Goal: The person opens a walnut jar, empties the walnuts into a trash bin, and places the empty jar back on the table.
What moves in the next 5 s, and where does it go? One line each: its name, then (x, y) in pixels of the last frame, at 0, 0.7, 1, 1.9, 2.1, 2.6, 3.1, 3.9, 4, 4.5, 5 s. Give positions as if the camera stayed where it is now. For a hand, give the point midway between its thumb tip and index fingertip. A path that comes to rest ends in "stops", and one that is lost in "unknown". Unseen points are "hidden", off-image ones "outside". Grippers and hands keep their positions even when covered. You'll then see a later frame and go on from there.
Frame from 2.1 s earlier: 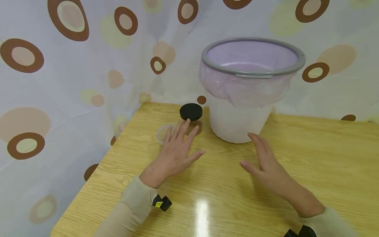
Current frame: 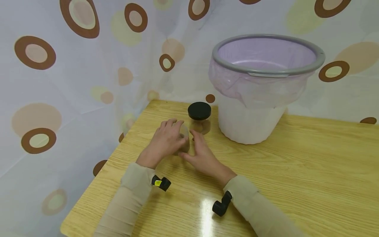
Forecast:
clear plastic jar: (183, 144) (183, 140) (191, 140) (219, 147) (224, 147) (245, 148) (264, 146) stops
clear round lid: (181, 132) (181, 131) (187, 133) (211, 138) (217, 138) (234, 141) (249, 142) (253, 144) stops
left hand: (189, 129) (188, 130) (192, 131) (214, 135) (219, 135) (235, 138) (251, 142) (255, 145) (255, 145) (256, 143) (257, 140)
right hand: (189, 139) (184, 139) (189, 140) (211, 144) (215, 145) (233, 147) (248, 146) (254, 145) stops

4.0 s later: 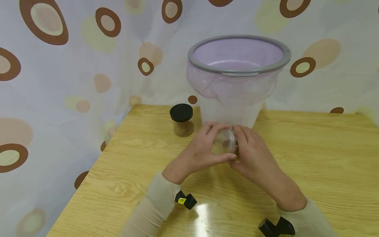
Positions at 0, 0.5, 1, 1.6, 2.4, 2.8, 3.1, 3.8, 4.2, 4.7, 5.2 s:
clear plastic jar: (231, 144) (233, 143) (234, 142) (235, 144) (237, 147) (236, 147) (237, 149) (236, 147) (236, 149) (236, 148) (233, 151)
right hand: (234, 142) (234, 142) (234, 143) (232, 146) (236, 146) (236, 147) (237, 147) (236, 148) (237, 148) (235, 148) (234, 151)

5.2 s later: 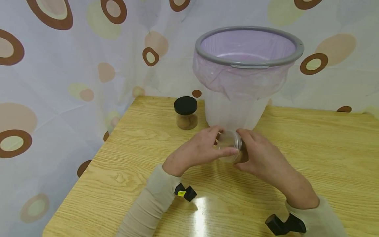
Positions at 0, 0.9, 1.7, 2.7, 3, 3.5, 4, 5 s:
clear plastic jar: (238, 147) (241, 146) (242, 148) (243, 148) (243, 148) (243, 146) (247, 146) (263, 143)
clear round lid: (229, 145) (232, 144) (233, 147) (233, 145) (234, 146) (230, 144) (220, 141) (214, 143)
brown walnuts: hidden hidden hidden hidden hidden hidden (250, 148) (261, 147)
left hand: (234, 142) (240, 144) (242, 147) (240, 144) (240, 148) (237, 143) (229, 138) (219, 141)
right hand: (238, 147) (241, 146) (241, 146) (242, 146) (243, 147) (244, 146) (252, 146) (266, 144)

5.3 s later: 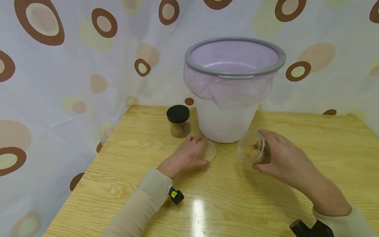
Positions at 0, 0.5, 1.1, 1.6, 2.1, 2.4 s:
clear plastic jar: (254, 148) (261, 144) (271, 139) (279, 132) (287, 120) (292, 110)
brown walnuts: (253, 151) (260, 148) (269, 142) (277, 134) (284, 124) (289, 114)
left hand: (212, 150) (210, 152) (209, 135) (203, 115) (195, 94) (193, 79)
right hand: (258, 149) (266, 145) (274, 141) (280, 134) (288, 126) (293, 117)

